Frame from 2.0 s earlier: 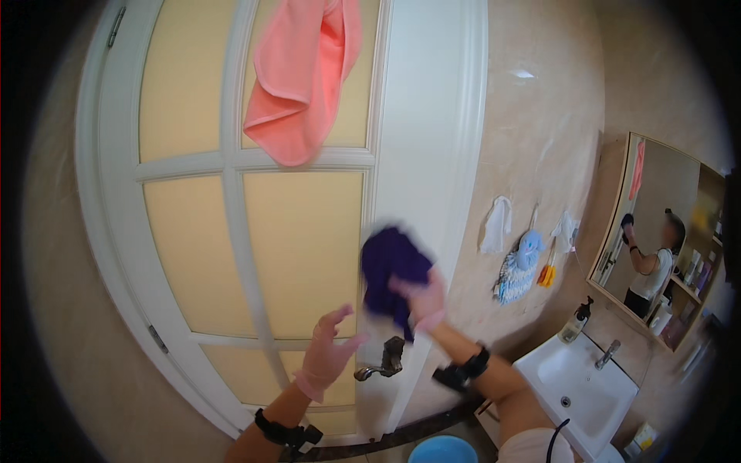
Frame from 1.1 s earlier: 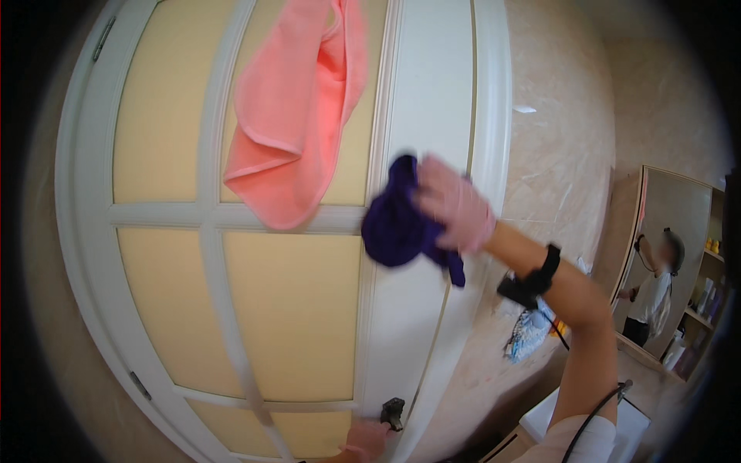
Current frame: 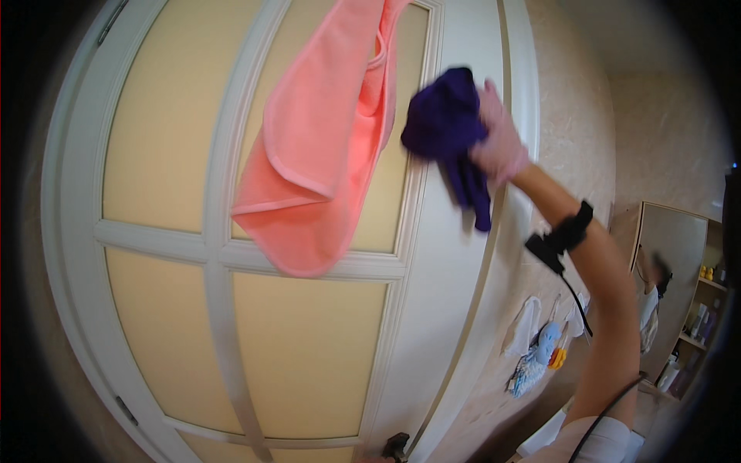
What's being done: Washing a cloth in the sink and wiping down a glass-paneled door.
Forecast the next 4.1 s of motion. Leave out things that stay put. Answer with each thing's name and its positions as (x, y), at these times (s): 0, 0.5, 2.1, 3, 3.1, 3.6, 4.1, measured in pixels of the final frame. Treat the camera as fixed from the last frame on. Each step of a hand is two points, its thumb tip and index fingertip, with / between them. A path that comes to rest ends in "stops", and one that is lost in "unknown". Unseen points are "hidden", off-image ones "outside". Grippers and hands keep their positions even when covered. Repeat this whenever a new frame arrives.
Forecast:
purple cloth: (448, 127) (476, 48) (405, 246) (399, 112) (387, 208) (367, 75) (368, 31)
pink towel: (318, 150) (318, 150) (318, 150) (183, 5) (214, 14) hidden hidden
left hand: (388, 450)/(384, 451) (391, 461)/outside (306, 244)/(225, 170) (159, 3)/(171, 0) (161, 11)/(172, 10) outside unknown
right hand: (461, 116)/(453, 76) (473, 52)/(468, 33) (433, 253)/(423, 213) (413, 133)/(424, 94) (402, 196)/(403, 150) (375, 105)/(375, 68) (376, 22)/(395, 12)

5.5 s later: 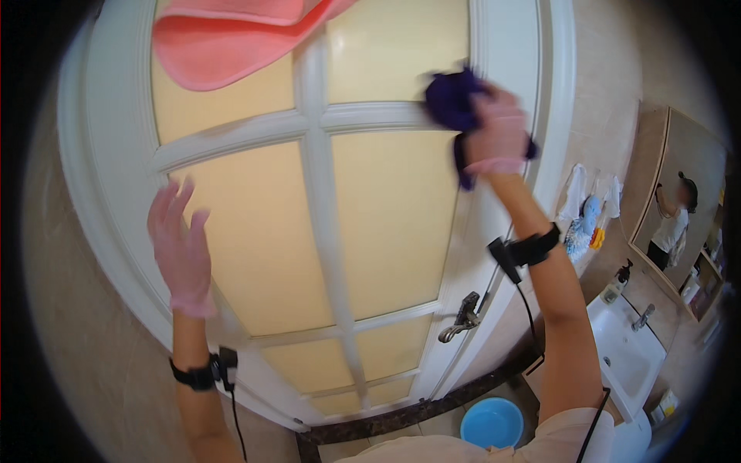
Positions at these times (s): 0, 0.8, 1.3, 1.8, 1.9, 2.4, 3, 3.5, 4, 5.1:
purple cloth: (457, 106) (485, 32) (461, 234) (479, 115) (455, 250) (467, 214) (453, 183) (460, 235) (449, 286) (376, 338)
left hand: (200, 214)/(190, 187) (227, 314)/(207, 288) (223, 313)/(208, 290) (220, 316)/(206, 296) (223, 313)/(209, 290) (220, 315)/(205, 292) (231, 318)/(206, 298) (241, 344)/(215, 326) (254, 355)/(229, 334) (279, 355)/(264, 327)
right hand: (468, 119)/(460, 101) (496, 42)/(491, 22) (481, 228)/(476, 200) (469, 142)/(484, 110) (456, 259)/(459, 229) (466, 237)/(476, 206) (445, 226)/(453, 195) (437, 256)/(449, 240) (449, 291)/(463, 271) (391, 339)/(396, 334)

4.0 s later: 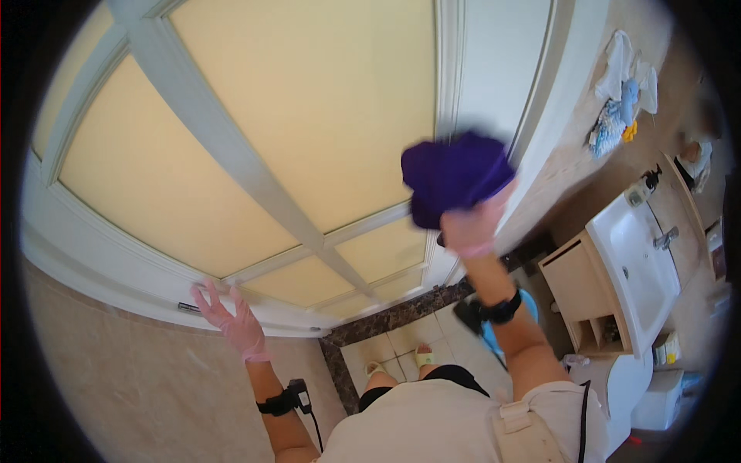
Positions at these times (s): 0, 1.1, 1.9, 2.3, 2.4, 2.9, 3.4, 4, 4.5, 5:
purple cloth: (455, 176) (375, 237) (395, 231) (310, 148) (213, 34) (342, 233) (332, 232) (309, 172) hidden hidden
left hand: (239, 292)/(208, 278) (269, 279)/(243, 256) (281, 288)/(263, 263) (276, 289)/(262, 262) (278, 290)/(263, 263) (267, 287)/(256, 263) (332, 283)/(339, 272) (304, 274)/(312, 264) (244, 258)/(247, 251) (222, 265)/(226, 260)
right hand: (455, 184)/(474, 156) (392, 236)/(398, 230) (375, 249)/(376, 225) (319, 150)/(298, 116) (241, 23)/outside (350, 232)/(343, 208) (345, 234)/(334, 209) (336, 170)/(321, 157) unknown

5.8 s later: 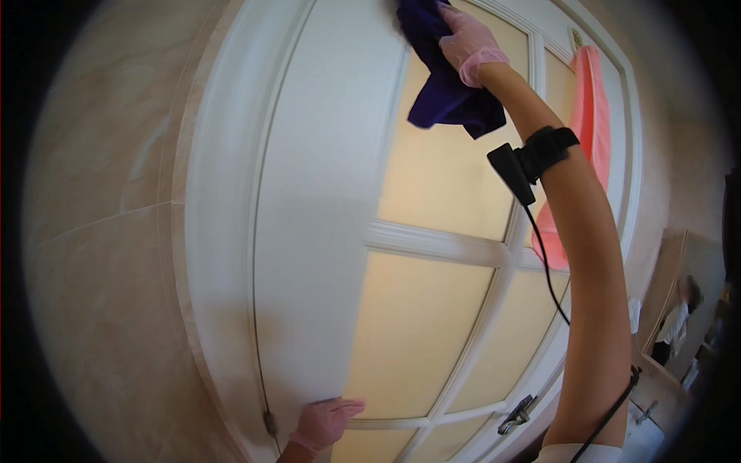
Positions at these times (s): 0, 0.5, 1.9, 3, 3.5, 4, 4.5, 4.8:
purple cloth: (443, 72) (451, 45) (456, 54) (397, 89) (309, 109) (385, 18) outside (376, 14)
left hand: (355, 410)/(361, 408) (348, 407)/(360, 408) (344, 434)/(352, 430) (325, 434)/(336, 429) (288, 430)/(298, 423) (291, 417)/(301, 412) stops
right hand: (453, 31)/(453, 11) (458, 14)/(455, 6) (464, 26)/(467, 23) (426, 91)/(411, 78) (352, 96)/(319, 84) outside outside outside

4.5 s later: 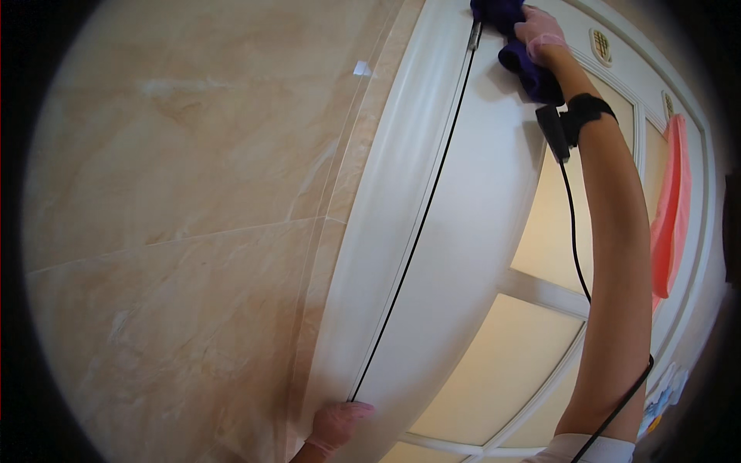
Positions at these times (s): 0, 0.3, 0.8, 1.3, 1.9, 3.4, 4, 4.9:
purple cloth: (513, 41) (501, 69) (457, 33) (464, 47) (483, 21) (539, 26) (507, 17) (593, 123)
left hand: (358, 415)/(370, 411) (357, 415)/(366, 413) (366, 416)/(376, 412) (367, 414)/(375, 409) (364, 415)/(372, 411) (376, 419)/(378, 416) (375, 420)/(382, 416) (378, 438)/(384, 436)
right hand: (523, 31)/(521, 25) (521, 50)/(510, 23) (471, 15)/(468, 3) (484, 46)/(477, 22) outside (536, 10)/(534, 10) (523, 5)/(524, 5) (580, 103)/(590, 98)

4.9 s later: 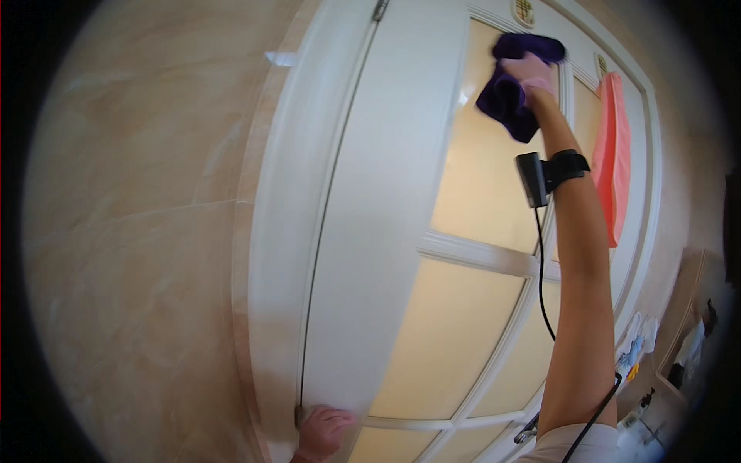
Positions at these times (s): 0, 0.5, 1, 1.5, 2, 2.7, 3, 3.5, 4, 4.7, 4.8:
purple cloth: (512, 83) (518, 110) (540, 103) (406, 269) (359, 352) (326, 399) (336, 284) (316, 434) (277, 432) (267, 398) (267, 347)
left hand: (341, 425)/(347, 421) (348, 436)/(354, 435) (350, 449)/(355, 450) (408, 455)/(415, 458) outside outside outside outside outside outside outside
right hand: (496, 65)/(508, 61) (515, 96)/(526, 90) (530, 90)/(537, 78) (435, 256)/(414, 241) (358, 368)/(347, 354) (337, 393)/(323, 390) (345, 268)/(343, 235) (329, 428)/(317, 427) (277, 436)/(269, 431) (273, 390)/(267, 383) (280, 351)/(270, 341)

